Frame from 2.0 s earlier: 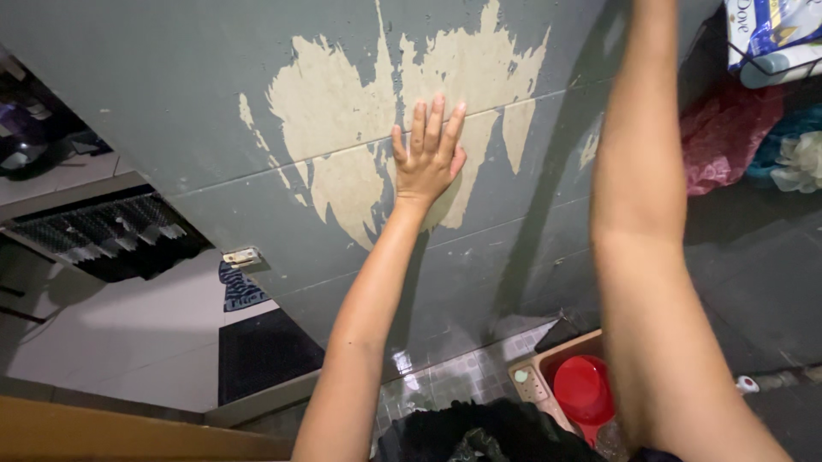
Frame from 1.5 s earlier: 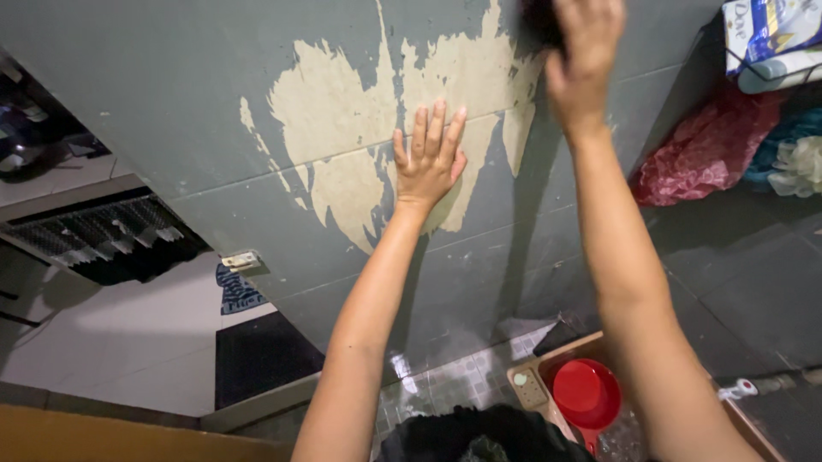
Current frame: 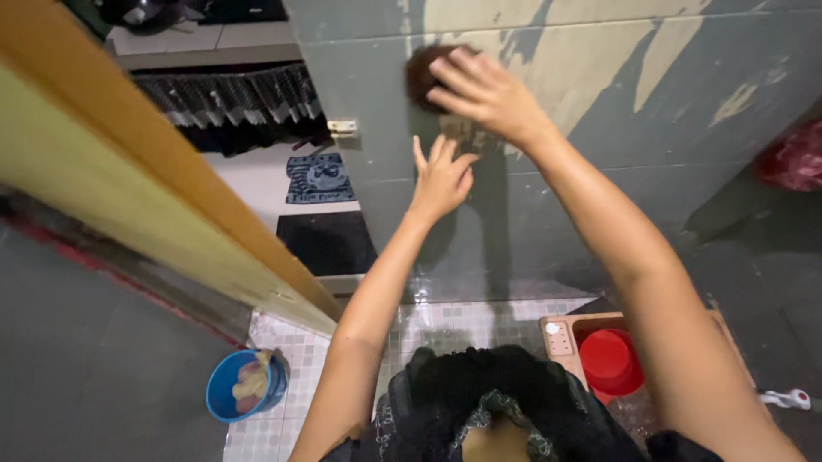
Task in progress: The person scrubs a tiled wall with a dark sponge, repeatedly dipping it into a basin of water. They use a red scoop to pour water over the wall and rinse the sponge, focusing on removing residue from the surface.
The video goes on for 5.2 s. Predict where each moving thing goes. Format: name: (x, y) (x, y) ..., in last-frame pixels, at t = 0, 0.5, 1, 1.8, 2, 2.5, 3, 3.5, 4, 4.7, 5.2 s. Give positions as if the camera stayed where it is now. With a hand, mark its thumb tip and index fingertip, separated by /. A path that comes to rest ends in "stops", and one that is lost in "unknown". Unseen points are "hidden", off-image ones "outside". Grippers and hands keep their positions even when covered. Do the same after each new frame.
dark round scrubbing sponge: (439, 77) (530, 28) (489, 43) (432, 65) (407, 115) (556, 70) (541, 96) (650, 96) (657, 118) (647, 120) (664, 182)
left hand: (466, 174)/(474, 160) (376, 153)/(360, 122) (376, 159)/(360, 126) (382, 160)/(357, 132) (386, 162)/(364, 135) (429, 173)/(420, 150) (473, 159)/(476, 142) (495, 153)/(503, 142) (557, 170)/(570, 158) (561, 157)/(609, 119) (562, 171)/(604, 132)
right hand: (471, 73)/(450, 60) (504, 26)/(501, 1) unknown

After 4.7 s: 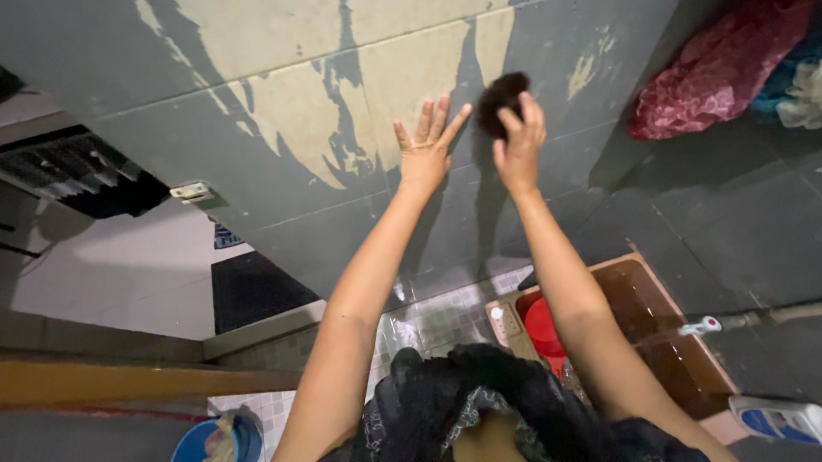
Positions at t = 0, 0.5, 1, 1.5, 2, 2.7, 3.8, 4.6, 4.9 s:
dark round scrubbing sponge: (503, 105) (539, 155) (493, 161) (533, 170) (522, 145) (493, 187) (450, 204) (413, 219) (422, 213)
left hand: (440, 154)/(468, 112) (444, 168)/(468, 125) (449, 222)/(449, 195) (445, 233)/(441, 213) (456, 246)/(437, 217) (450, 253)/(447, 230) (439, 261)/(439, 248) (403, 294)/(405, 282) (403, 295)/(406, 284)
right hand: (506, 137)/(517, 113) (524, 148)/(550, 150) (488, 173)/(509, 162) (517, 159)/(545, 157) (509, 165)/(534, 153) (481, 189)/(505, 184) (434, 206)/(466, 196) (414, 213)/(431, 214) (425, 200)/(440, 204)

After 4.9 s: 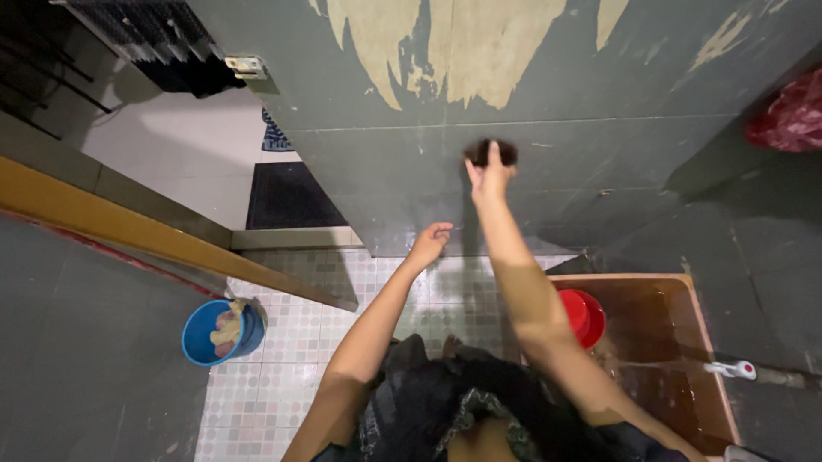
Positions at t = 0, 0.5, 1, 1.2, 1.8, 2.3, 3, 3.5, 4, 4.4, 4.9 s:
dark round scrubbing sponge: (491, 154) (488, 141) (408, 149) (400, 162) (353, 143) (246, 121) (246, 106) (325, 99) (343, 111) (339, 104) (321, 92)
left hand: (449, 234)/(453, 224) (441, 236)/(445, 224) (418, 225)/(422, 217) (406, 216)/(409, 206) (351, 136)/(324, 143) (293, 117)/(271, 116) (284, 111)/(250, 106) (345, 127)/(339, 95) (356, 130)/(348, 99) (347, 127)/(349, 98) (343, 117)/(331, 88)
right hand: (498, 140)/(511, 148) (471, 167)/(476, 145) (422, 176)/(406, 164) (418, 175)/(399, 163) (381, 139)/(360, 113) outside outside outside outside (450, 74)/(461, 42) (441, 102)/(447, 70)

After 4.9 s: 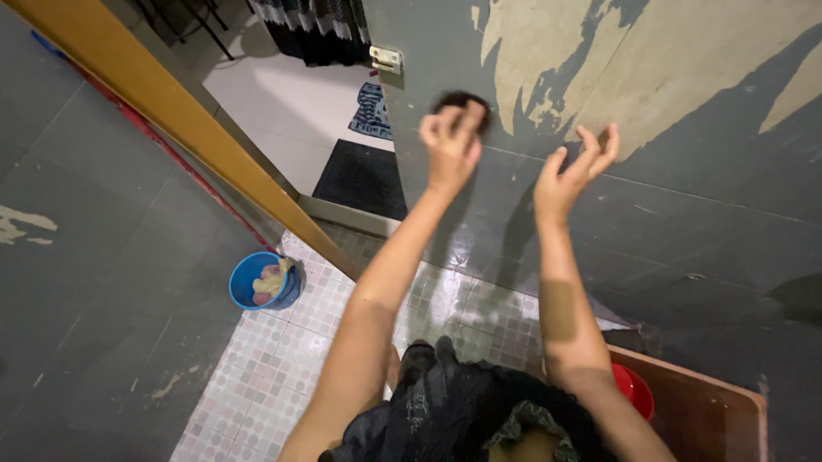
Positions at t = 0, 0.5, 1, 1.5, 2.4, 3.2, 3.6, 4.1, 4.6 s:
dark round scrubbing sponge: (461, 114) (476, 127) (392, 136) (435, 158) (416, 164) (413, 139) (424, 112) (517, 172) (601, 161)
left hand: (468, 141)/(472, 113) (477, 148)/(486, 133) (422, 145)/(395, 131) (447, 164)/(419, 150) (433, 160)/(401, 150) (441, 146)/(413, 131) (457, 135)/(444, 113) (510, 186)/(530, 180) (596, 167)/(629, 155)
right hand: (563, 155)/(580, 129) (562, 162)/(575, 138) (569, 171)/(580, 150) (572, 178)/(584, 156) (574, 188)/(584, 168) (583, 194)/(597, 173) (591, 198)/(606, 178) (605, 207)/(622, 188) (646, 230)/(669, 214)

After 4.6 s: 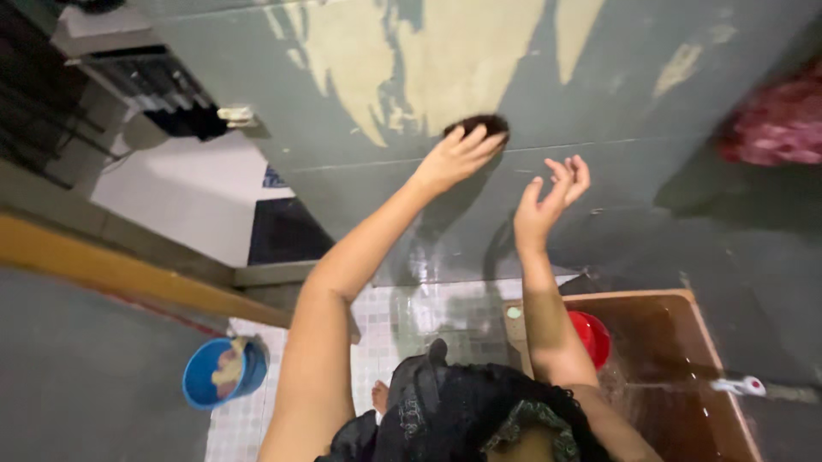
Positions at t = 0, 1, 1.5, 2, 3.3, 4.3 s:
dark round scrubbing sponge: (477, 132) (606, 81) (622, 181) (629, 181) (549, 217) (575, 154)
left hand: (475, 139)/(498, 119) (531, 101)/(533, 65) (496, 211)/(503, 204) (504, 228)/(511, 223) (488, 245)/(497, 242) (513, 154)/(537, 131)
right hand: (539, 183)/(551, 162) (583, 88)/(630, 83) (619, 166)/(649, 172) (626, 176)/(647, 184) (557, 201)/(564, 207) (569, 156)/(590, 162)

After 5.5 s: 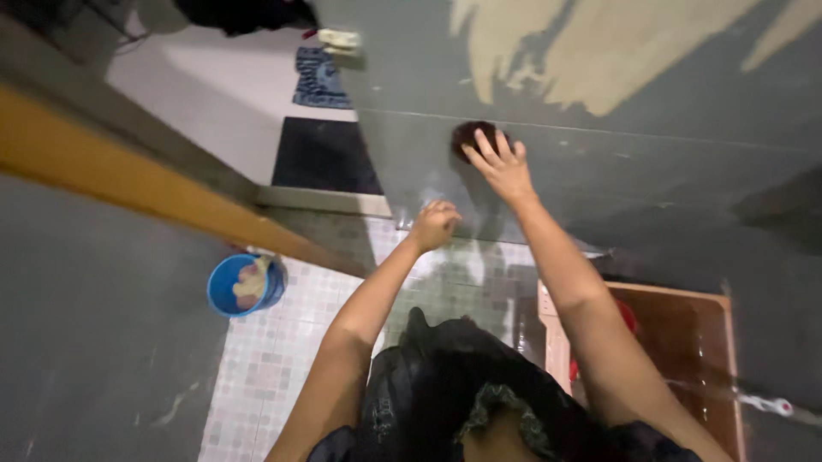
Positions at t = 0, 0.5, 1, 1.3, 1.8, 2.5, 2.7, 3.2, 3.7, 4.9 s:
dark round scrubbing sponge: (478, 141) (418, 145) (396, 139) (391, 145) (392, 142) (421, 68) (412, 148) (491, 169) (655, 177) (775, 175)
left hand: (452, 223)/(458, 220) (400, 216)/(408, 212) (380, 221)/(388, 213) (377, 224)/(383, 216) (372, 230)/(379, 223) (380, 232)/(387, 226) (386, 238)/(391, 231) (432, 256)/(438, 250) (496, 274)/(502, 268) (594, 239)/(600, 234)
right hand: (484, 151)/(470, 136) (423, 158)/(405, 140) (402, 149)/(381, 133) (401, 157)/(381, 141) (402, 153)/(376, 145) (407, 104)/(401, 78) (423, 164)/(404, 150) (498, 180)/(496, 165) (641, 176)/(678, 183) (780, 174)/(796, 182)

